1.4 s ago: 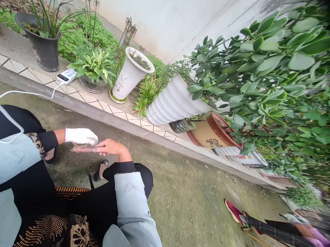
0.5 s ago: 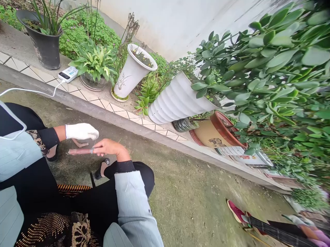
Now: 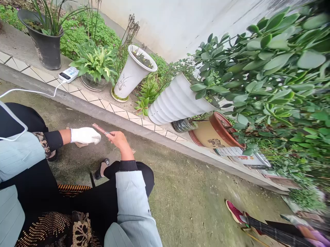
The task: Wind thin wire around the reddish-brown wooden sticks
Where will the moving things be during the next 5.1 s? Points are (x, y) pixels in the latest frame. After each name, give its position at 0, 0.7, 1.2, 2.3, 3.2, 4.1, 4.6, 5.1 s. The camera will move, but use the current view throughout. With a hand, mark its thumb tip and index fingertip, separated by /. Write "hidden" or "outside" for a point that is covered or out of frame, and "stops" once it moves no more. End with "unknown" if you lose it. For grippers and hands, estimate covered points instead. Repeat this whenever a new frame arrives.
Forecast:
reddish-brown wooden stick: (110, 136) (119, 131) (113, 133) (96, 159) (116, 144) (99, 145) (104, 147) (101, 154)
thin silver wire: (104, 137) (108, 135) (106, 132) (94, 152) (103, 144) (95, 145) (98, 148) (97, 152)
left hand: (99, 141)/(95, 143) (100, 141)/(97, 144) (101, 135)/(99, 139) (91, 146)/(87, 149) (94, 154)/(90, 158) (95, 147)/(90, 150) (91, 154)/(87, 155) unknown
right hand: (106, 135)/(108, 140) (116, 127)/(115, 132) (112, 133)/(109, 136) (98, 160)/(96, 160) (115, 139)/(111, 141) (98, 147)/(97, 151) (102, 150)/(102, 151) (101, 158)/(97, 157)

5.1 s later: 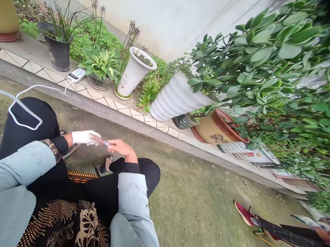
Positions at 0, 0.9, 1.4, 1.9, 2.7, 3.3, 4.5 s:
reddish-brown wooden stick: (107, 143) (107, 146) (104, 152) (110, 145) (121, 135) (124, 134) (117, 134)
thin silver wire: (103, 141) (104, 144) (102, 148) (109, 139) (110, 133) (109, 133) (104, 133)
right hand: (107, 146)/(104, 146) (108, 149)/(104, 148) (106, 156)/(103, 155) unknown

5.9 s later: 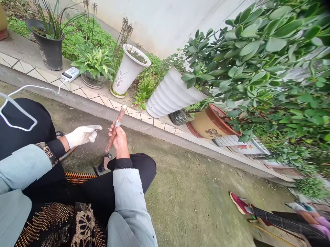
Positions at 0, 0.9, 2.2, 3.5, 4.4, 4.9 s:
reddish-brown wooden stick: (115, 129) (120, 129) (118, 129) (116, 128) (111, 136) (113, 136)
thin silver wire: (104, 129) (97, 128) (100, 127) (104, 129) stops
left hand: (93, 131)/(101, 128) (90, 128)/(89, 120) (92, 124)/(95, 124) (96, 128)/(99, 135) (97, 128)/(98, 128) (97, 130)/(98, 129)
right hand: (117, 126)/(114, 123) (122, 125)/(119, 123) (121, 124)/(118, 122) (112, 127)/(113, 120) (108, 129)/(109, 126) (111, 129)/(112, 126)

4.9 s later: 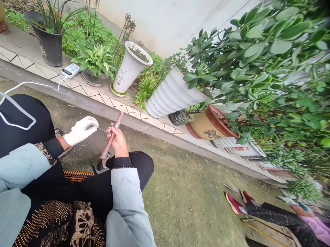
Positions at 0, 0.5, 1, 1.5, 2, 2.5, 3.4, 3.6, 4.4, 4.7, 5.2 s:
reddish-brown wooden stick: (112, 135) (110, 136) (108, 135) (114, 133) (134, 129) (134, 132) (104, 132) (114, 126) (113, 124) (122, 120) (125, 113)
thin silver wire: (103, 130) (101, 131) (99, 129) (99, 123) (101, 127) (105, 138) (103, 124) (108, 120) (110, 120) (113, 120) (111, 118)
left hand: (96, 128)/(97, 128) (94, 127)/(94, 129) (91, 129)/(97, 126) (89, 130)/(95, 130) (89, 130)/(89, 132) (85, 134)/(86, 137) unknown
right hand: (111, 128)/(112, 125) (108, 128)/(110, 127) (102, 132)/(101, 129) (110, 127)/(112, 122) (135, 124)/(137, 119) (138, 125)/(138, 121) (103, 130)/(99, 133) (111, 124)/(108, 127) (113, 126)/(111, 128) (117, 119)/(118, 121) (123, 111)/(121, 114)

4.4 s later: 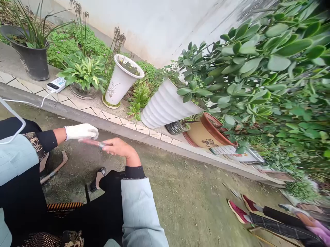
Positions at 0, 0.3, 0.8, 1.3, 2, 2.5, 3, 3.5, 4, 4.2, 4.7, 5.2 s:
reddish-brown wooden stick: (102, 145) (114, 138) (116, 130) (107, 144) (114, 137) (111, 141) (107, 143) (107, 143) (106, 145) (100, 148) (107, 145) (105, 145)
thin silver wire: (99, 141) (103, 139) (101, 138) (100, 142) (101, 133) (103, 137) (98, 139) (97, 140) (97, 139) (98, 131) (99, 137) (96, 143)
left hand: (96, 137)/(95, 140) (97, 147)/(95, 152) (95, 147)/(93, 152) (95, 143)/(95, 147) (97, 136)/(98, 139) (95, 140)/(103, 140) (92, 143)/(94, 144) (89, 145)/(90, 145) (92, 140)/(94, 139) (92, 134)/(92, 132) (92, 137)/(95, 136) (92, 147)/(90, 147)
right hand: (102, 149)/(101, 150) (108, 137)/(109, 139) (113, 129)/(112, 132) (105, 146)/(100, 147) (117, 129)/(112, 128) (115, 131)/(109, 131) (110, 132)/(104, 133) (109, 132)/(104, 134) (110, 133)/(104, 134) (105, 136)/(99, 137) (113, 134)/(109, 134) (109, 134)/(104, 134)

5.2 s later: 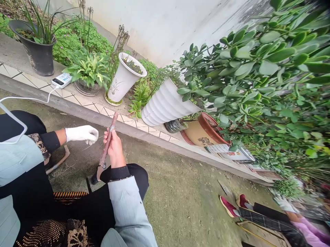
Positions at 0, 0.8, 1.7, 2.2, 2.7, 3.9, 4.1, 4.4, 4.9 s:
reddish-brown wooden stick: (109, 139) (109, 146) (85, 165) (101, 152) (99, 147) (88, 169) (97, 152) (106, 148) (101, 147)
thin silver wire: (101, 137) (95, 141) (85, 157) (93, 155) (94, 149) (85, 160) (89, 155) (95, 155) (92, 151)
left hand: (96, 140)/(95, 141) (88, 146)/(85, 148) (85, 151)/(84, 151) (86, 160)/(85, 162) (92, 156)/(91, 159) (83, 155)/(82, 157) (85, 160)/(82, 163) (82, 166)/(81, 169) (86, 158)/(82, 162)
right hand: (113, 129)/(108, 129) (112, 133)/(107, 136) (87, 165)/(88, 169) (96, 154)/(99, 156) (100, 148)/(99, 152) (92, 169)/(91, 169) (96, 157)/(92, 157) (103, 150)/(102, 152) (100, 152)/(99, 155)

